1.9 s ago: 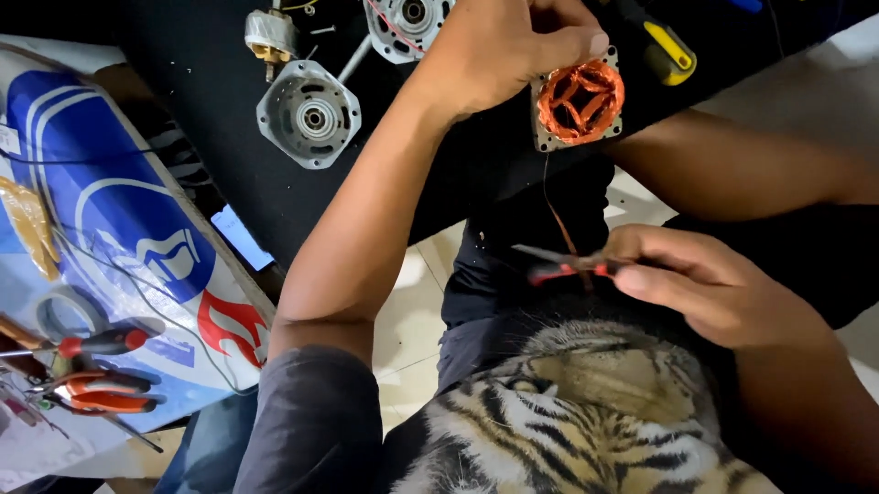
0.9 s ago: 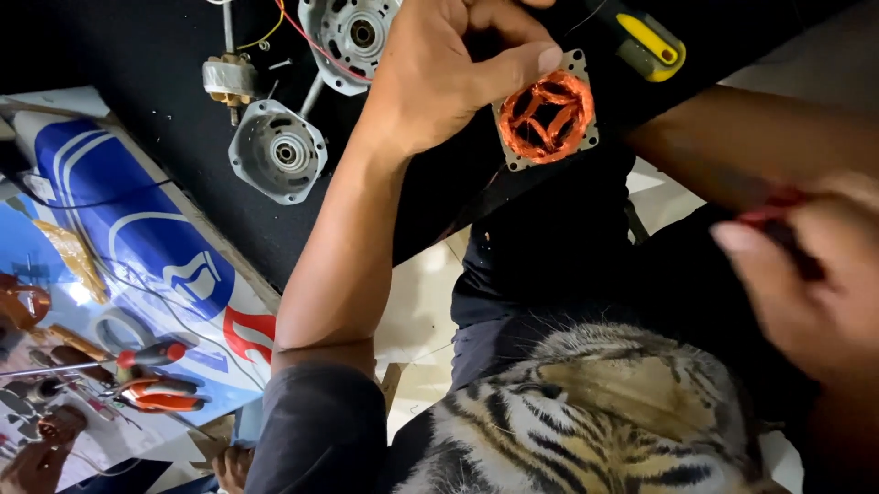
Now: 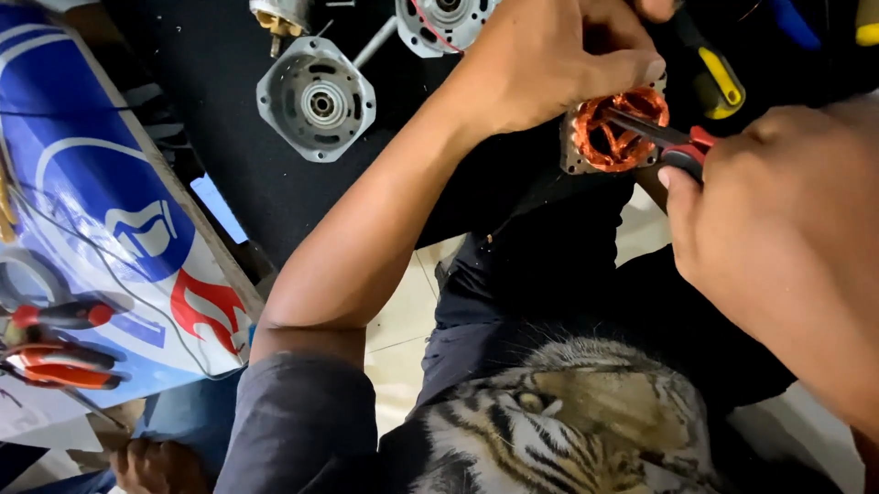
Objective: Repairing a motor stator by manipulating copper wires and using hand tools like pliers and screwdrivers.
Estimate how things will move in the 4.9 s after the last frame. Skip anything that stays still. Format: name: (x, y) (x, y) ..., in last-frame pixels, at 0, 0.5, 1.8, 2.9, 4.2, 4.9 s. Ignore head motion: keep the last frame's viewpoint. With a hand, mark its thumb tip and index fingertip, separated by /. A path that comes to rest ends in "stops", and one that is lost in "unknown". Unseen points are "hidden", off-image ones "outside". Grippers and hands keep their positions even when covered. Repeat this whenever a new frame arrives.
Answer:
red-handled needle-nose pliers: (683, 145) (714, 147) (703, 162) (682, 148) (695, 146) (679, 160)
left hand: (644, 75)/(646, 63) (640, 59)/(638, 55) (653, 68)/(643, 57) (652, 72)/(653, 37) (649, 70)/(639, 69) (641, 75)/(632, 67)
right hand: (676, 179)/(738, 193) (713, 166)/(759, 202) (700, 189)/(739, 203) (685, 172)/(735, 179) (690, 174)/(735, 176) (680, 182)/(722, 194)

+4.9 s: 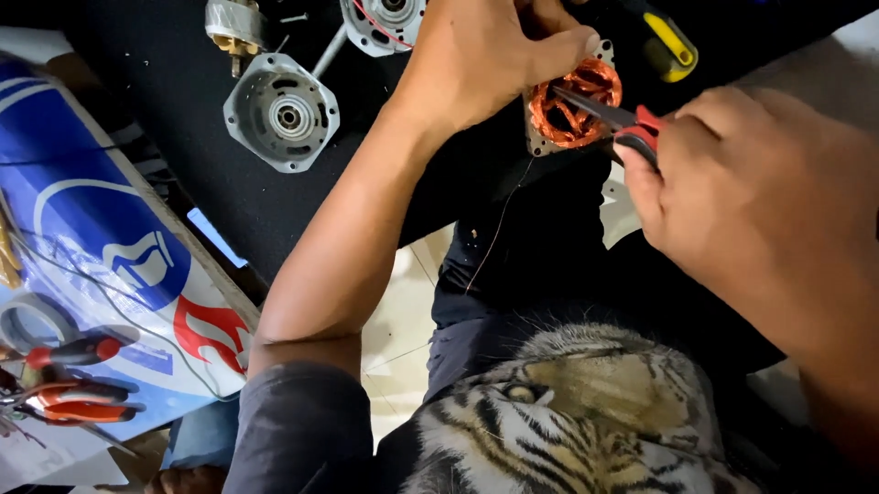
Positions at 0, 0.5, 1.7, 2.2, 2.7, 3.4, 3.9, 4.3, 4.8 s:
stator with copper windings: (573, 102) (575, 101) (591, 103) (586, 102) (585, 99) (577, 98) (577, 90) (574, 88) (585, 88)
red-handled needle-nose pliers: (633, 128) (764, 71) hidden hidden hidden hidden hidden (702, 5) (744, 18)
thin piece of copper wire: hidden hidden (650, 31) (687, 23) (669, 14) hidden hidden hidden hidden
left hand: (574, 47)/(566, 41) (581, 49)/(570, 41) (580, 58)/(587, 24) (583, 33)/(576, 8) (566, 13)/(550, 29) (590, 39)/(590, 37) (583, 28)/(581, 23) (582, 25)/(587, 19) (595, 21)/(594, 15)
right hand: (638, 150)/(681, 156) (721, 106)/(758, 99) (663, 22)/(665, 5) (668, 37)/(653, 22) (651, 28)/(649, 6) (654, 23)/(655, 13) outside outside outside

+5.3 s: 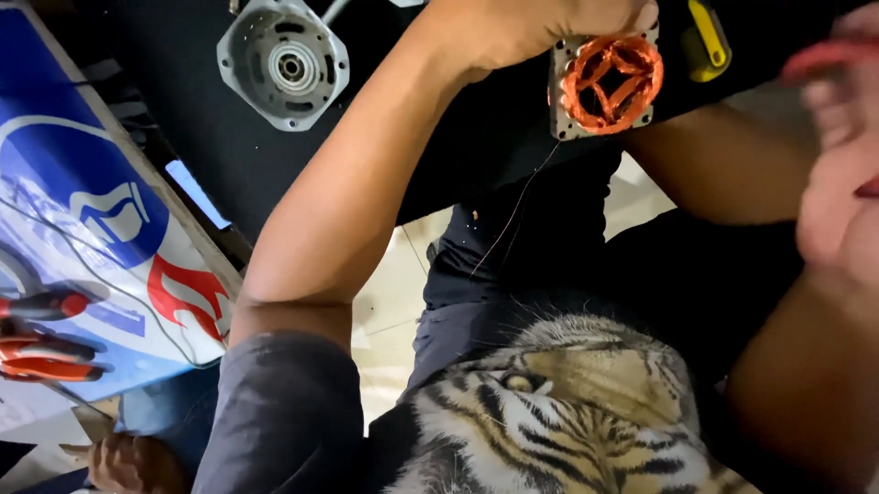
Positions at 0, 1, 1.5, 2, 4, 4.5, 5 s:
stator with copper windings: (608, 82) (608, 89) (600, 91) (603, 88) (583, 91) (592, 80) (603, 73)
red-handled needle-nose pliers: (824, 58) (678, 125) (695, 133) (676, 121) hidden hidden hidden
left hand: (638, 13)/(637, 28) (623, 17)/(625, 39) (622, 26)/(623, 28) (617, 22)/(616, 34) (608, 39)/(634, 7) (618, 34)/(631, 31) (615, 22)/(627, 20)
right hand: outside/(860, 86) (663, 146)/(692, 137) (672, 155)/(712, 166) (661, 143)/(692, 141) unknown

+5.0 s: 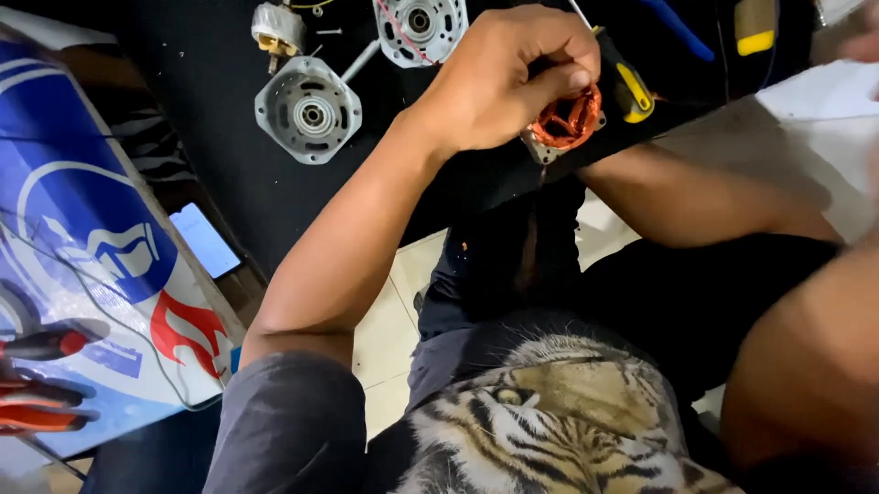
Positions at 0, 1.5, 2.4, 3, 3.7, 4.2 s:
stator with copper windings: (566, 118) (578, 118) (613, 115) (660, 113) (652, 144) (635, 171)
thin piece of copper wire: (724, 63) (620, 85) (630, 101) (643, 117) (655, 134) hidden
left hand: (572, 80)/(580, 78) (554, 106)/(587, 63) (576, 103)/(575, 94) (621, 116)/(600, 102) (593, 131)/(576, 124) (578, 149)/(571, 135)
right hand: (851, 130)/(865, 70) (645, 81)/(651, 78) (648, 94)/(654, 96) (654, 113)/(656, 107) (652, 135)/(649, 136) (659, 138)/(664, 145)

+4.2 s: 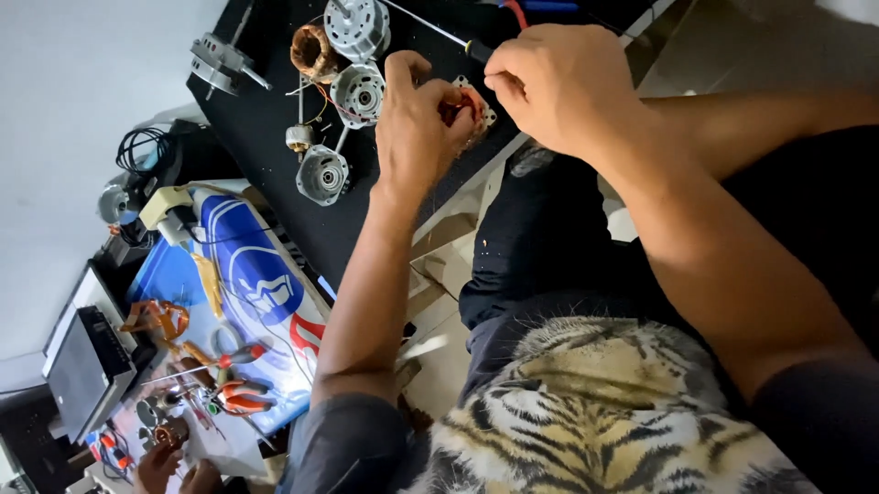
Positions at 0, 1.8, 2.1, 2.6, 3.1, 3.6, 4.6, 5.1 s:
stator with copper windings: (468, 111) (474, 86) (475, 94) (452, 103) stops
thin piece of copper wire: hidden hidden hidden hidden hidden (529, 32) (474, 34) (476, 30)
left hand: (464, 110)/(450, 102) (498, 122)/(442, 47) (512, 118)/(450, 50) (442, 56)/(450, 53) (434, 44)/(441, 38) (400, 32)/(406, 30) (465, 61)/(464, 35) (457, 47)/(471, 40)

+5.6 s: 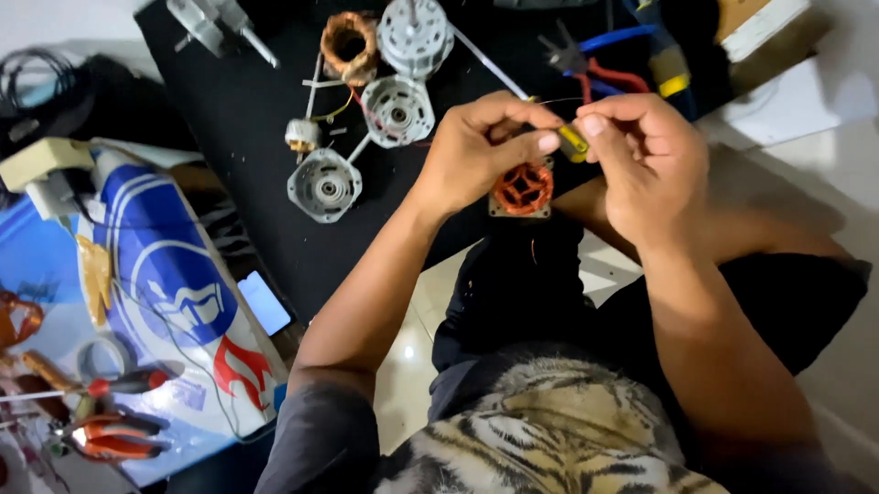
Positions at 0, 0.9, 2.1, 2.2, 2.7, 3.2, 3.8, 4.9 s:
thin piece of copper wire: (566, 100) (569, 132) (566, 107) (564, 109) (546, 140) (572, 133) (565, 116) (558, 160)
left hand: (550, 146)/(551, 131) (539, 157)/(543, 150) (539, 152)/(534, 147) (538, 153)/(534, 149) (544, 164)/(535, 160) (538, 159)/(536, 152) (541, 155)/(537, 151) (519, 115)/(538, 113)
right hand: (589, 126)/(587, 116) (588, 128)/(594, 126) (602, 128)/(601, 122) (599, 132)/(597, 125) (553, 146)/(560, 136) (601, 138)/(607, 119) (604, 127)/(614, 116) (575, 162)/(578, 164)

